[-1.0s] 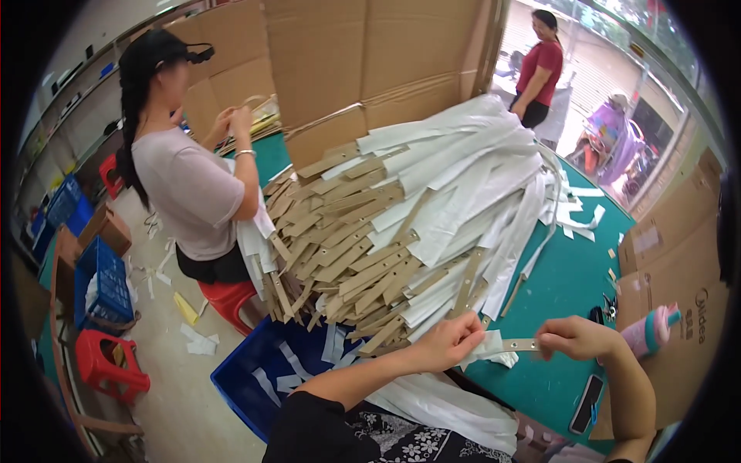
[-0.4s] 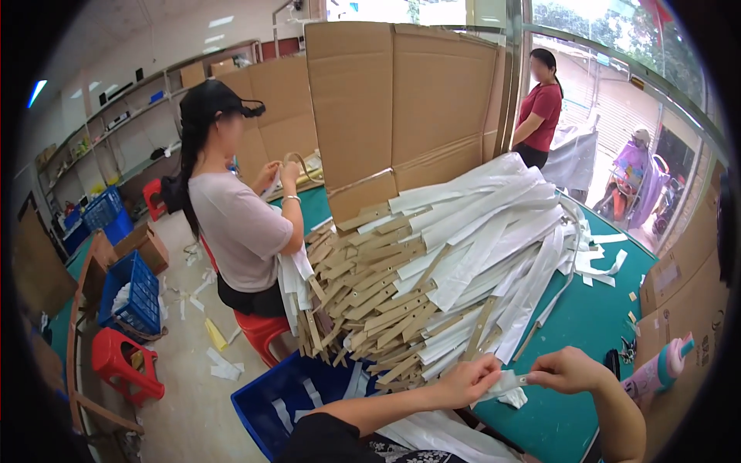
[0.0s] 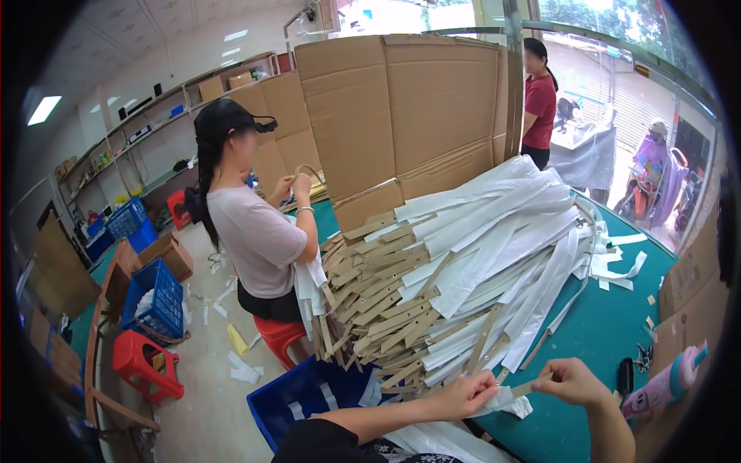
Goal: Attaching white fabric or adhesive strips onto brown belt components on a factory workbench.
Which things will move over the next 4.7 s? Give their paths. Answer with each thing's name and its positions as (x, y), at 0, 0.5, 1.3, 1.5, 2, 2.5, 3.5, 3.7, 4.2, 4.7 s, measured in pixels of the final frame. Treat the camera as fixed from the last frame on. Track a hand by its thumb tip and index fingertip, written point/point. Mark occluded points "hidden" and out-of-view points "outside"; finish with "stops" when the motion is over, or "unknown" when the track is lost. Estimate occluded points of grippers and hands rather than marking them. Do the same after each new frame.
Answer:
brown belt in white fabric sleeve: (496, 400) (441, 409) (486, 417) (488, 416) (455, 429) (473, 432) (541, 351) (563, 251) (561, 239) (548, 250)
left hand: (494, 392)/(489, 391) (406, 297)/(390, 269) (257, 188)/(259, 201) (298, 176)/(305, 177) (237, 188)/(224, 178) (366, 225)/(376, 194) (343, 390)/(344, 389) (408, 323)/(406, 335) (518, 265)/(512, 260) (517, 299)/(518, 281)
right hand: (538, 383)/(542, 386) (509, 380)/(509, 378) (510, 394)/(504, 394) (503, 394)/(499, 394) (519, 400)/(520, 399) (505, 408)/(503, 407) (640, 285)/(638, 293) (667, 201)/(663, 205) (593, 378)/(593, 373) (517, 451)/(523, 440)

